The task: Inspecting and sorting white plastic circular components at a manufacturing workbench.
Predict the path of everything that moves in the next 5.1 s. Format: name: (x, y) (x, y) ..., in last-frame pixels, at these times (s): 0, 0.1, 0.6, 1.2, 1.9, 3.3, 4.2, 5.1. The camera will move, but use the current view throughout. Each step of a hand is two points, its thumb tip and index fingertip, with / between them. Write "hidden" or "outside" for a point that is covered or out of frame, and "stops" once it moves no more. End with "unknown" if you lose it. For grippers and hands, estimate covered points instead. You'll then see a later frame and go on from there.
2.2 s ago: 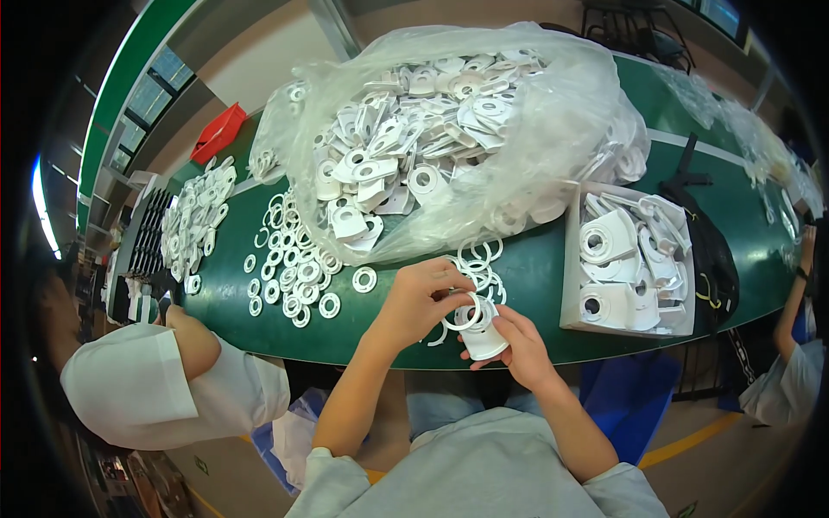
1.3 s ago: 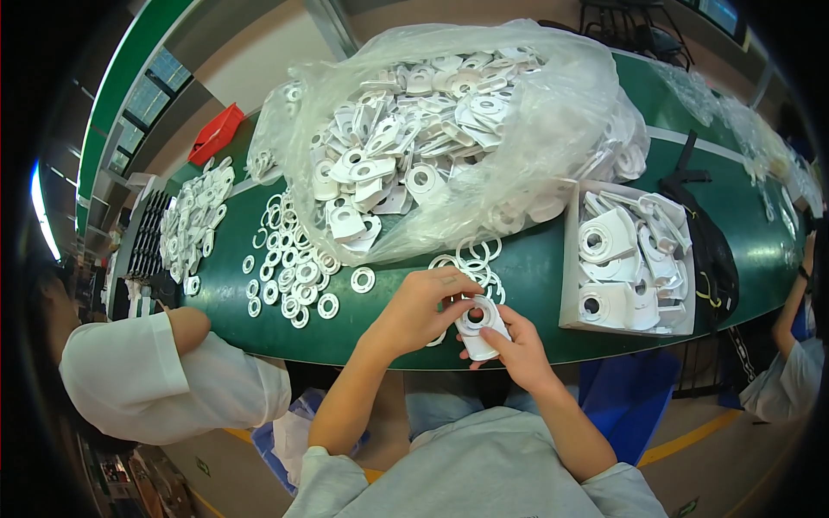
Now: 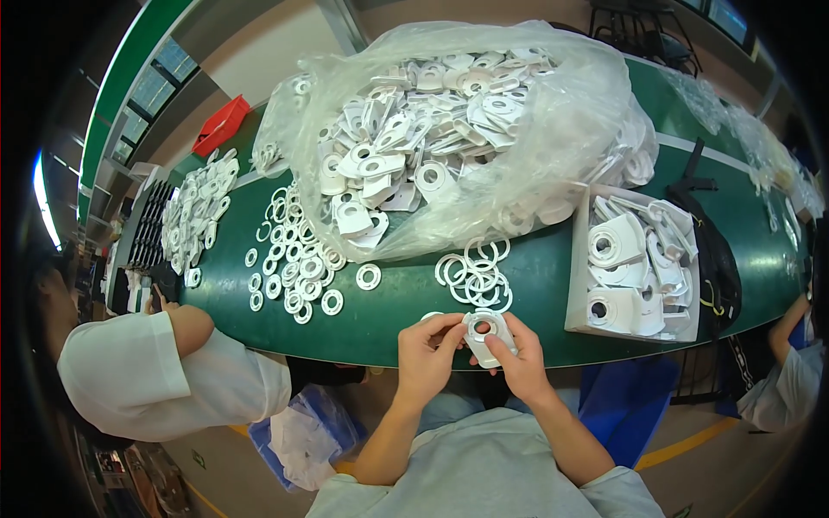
white plastic housing with round hole: (488, 338) (486, 341) (480, 352) (522, 375) (692, 246) hidden hidden hidden
thin white split ring: (484, 326) (484, 329) (477, 341) (515, 366) hidden hidden hidden hidden
white plastic housing with round hole: (434, 181) (434, 181) (434, 181) (434, 181) (434, 181) (434, 181) (434, 245) (497, 336)
flat white plastic washer: (369, 276) (369, 276) (369, 276) (369, 276) (369, 276) (469, 330) (508, 324) (496, 322)
left hand: (464, 330)/(469, 320) (461, 332)/(464, 321) (467, 335)/(474, 322) (451, 368)/(464, 344) (601, 413)/(604, 372) (470, 343)/(464, 327) (426, 236)/(423, 219) (430, 334)/(416, 307)
right hand: (488, 334)/(479, 326) (489, 329)/(478, 328) (483, 333)/(474, 346) (530, 376)/(521, 363) (686, 245)/(692, 228) (487, 346)/(472, 327) (514, 319)/(506, 306) (504, 325)/(488, 315)

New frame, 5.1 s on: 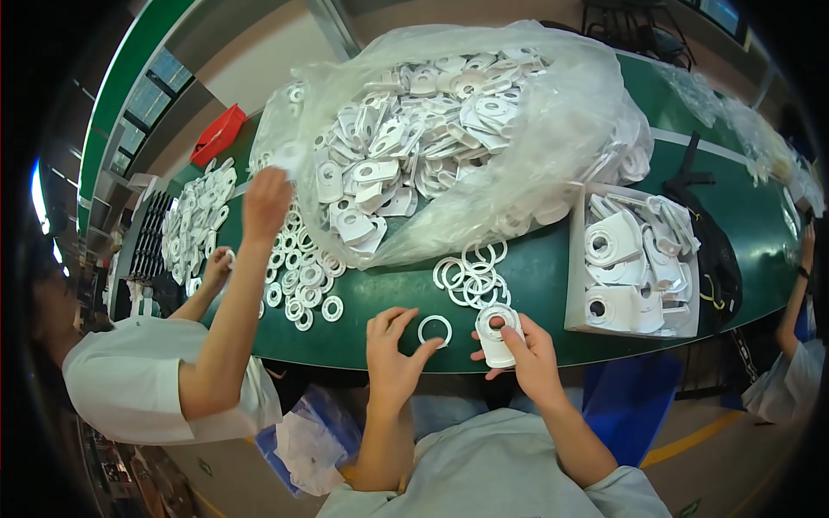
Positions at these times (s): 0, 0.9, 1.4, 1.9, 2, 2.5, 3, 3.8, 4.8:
white plastic housing with round hole: (499, 338) (502, 340) (501, 339) (502, 337) (502, 339) (499, 343) (502, 344) (493, 348) (485, 360)
flat white plastic washer: (497, 324) (493, 323) (493, 322) (496, 324) (494, 326) (494, 332) (496, 334) (488, 341) (478, 349)
thin white split ring: (434, 332) (494, 322) (496, 322) (497, 324) (495, 326) (495, 331) (498, 332) (490, 338) (481, 348)
left hand: (432, 337)/(417, 311) (491, 304)/(496, 297) (498, 306)/(499, 298) (461, 320)/(465, 311) (462, 324)/(467, 315) (471, 333)/(475, 321) (476, 335)/(479, 325) (468, 343)/(474, 326) (469, 343)/(470, 331)
right hand: (506, 326)/(489, 317) (518, 311)/(485, 316) (497, 335)/(484, 314) (501, 339)/(489, 314) (500, 341)/(488, 315) (491, 348)/(486, 324) (491, 349)/(488, 331) (490, 338)/(480, 341) (485, 346)/(479, 357)

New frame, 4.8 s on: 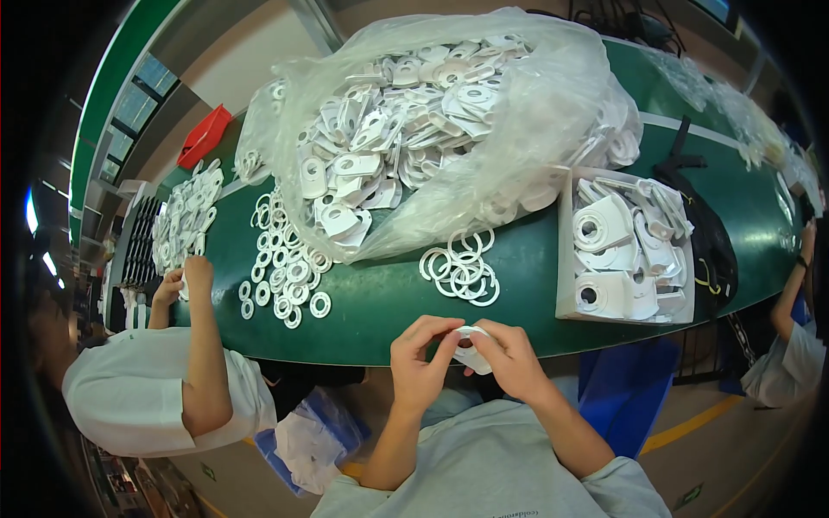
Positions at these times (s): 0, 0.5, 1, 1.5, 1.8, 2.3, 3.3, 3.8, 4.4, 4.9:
white plastic housing with round hole: (473, 351) (488, 399) (476, 365) (492, 351) (553, 340) (666, 216) hidden hidden hidden hidden
flat white plastic washer: (466, 341) (467, 348) (469, 355) (484, 342) (545, 329) hidden hidden hidden hidden hidden
thin white split ring: (468, 339) (468, 347) (469, 355) (484, 341) (545, 329) hidden hidden hidden hidden hidden
left hand: (457, 335)/(458, 322) (475, 410)/(468, 399) (473, 360)/(463, 333) (477, 362)/(474, 330) (445, 356)/(446, 331) (439, 344)/(448, 334) (444, 339)/(451, 333) (445, 338)/(451, 333) (442, 338)/(449, 334) (427, 319)/(433, 312)
right hand: (474, 337)/(468, 348) (481, 413)/(484, 396) (491, 347)/(473, 353) (494, 360)/(485, 333) (557, 351)/(560, 316) (683, 240)/(680, 215) (659, 259)/(667, 216) (611, 218)/(613, 178) (647, 207)/(645, 170) outside

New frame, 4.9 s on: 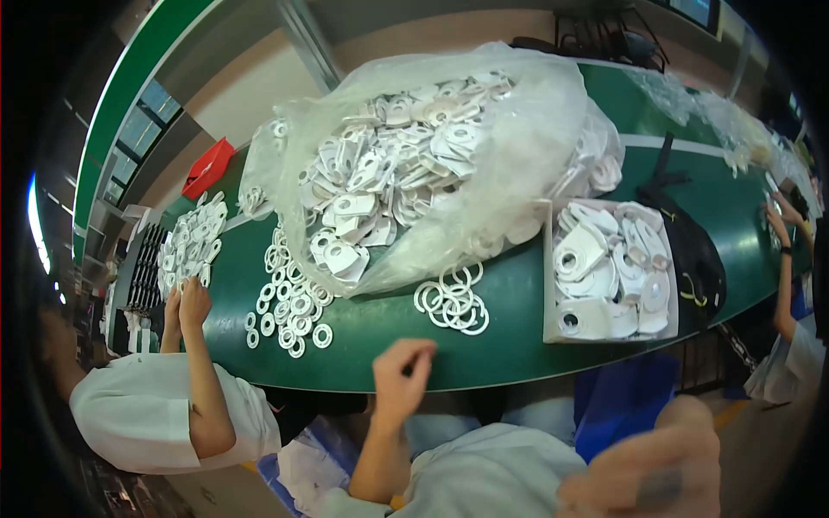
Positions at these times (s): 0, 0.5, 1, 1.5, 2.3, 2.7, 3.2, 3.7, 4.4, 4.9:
white plastic housing with round hole: (339, 258) (322, 259) (360, 320) (427, 360) (428, 367) (426, 369) (430, 359) (456, 374) stops
flat white plastic washer: (321, 335) (321, 335) (321, 335) (318, 343) (425, 360) (425, 362) (439, 355) (461, 360) (453, 362) (450, 364)
left hand: (417, 353)/(422, 346) (340, 272)/(333, 264) (352, 335)/(354, 328) (334, 353)/(327, 342) (405, 369)/(403, 354) (420, 378)/(414, 355) (442, 379)/(440, 365) (415, 336)/(414, 321) (430, 356)/(435, 347) (430, 360)/(434, 348)

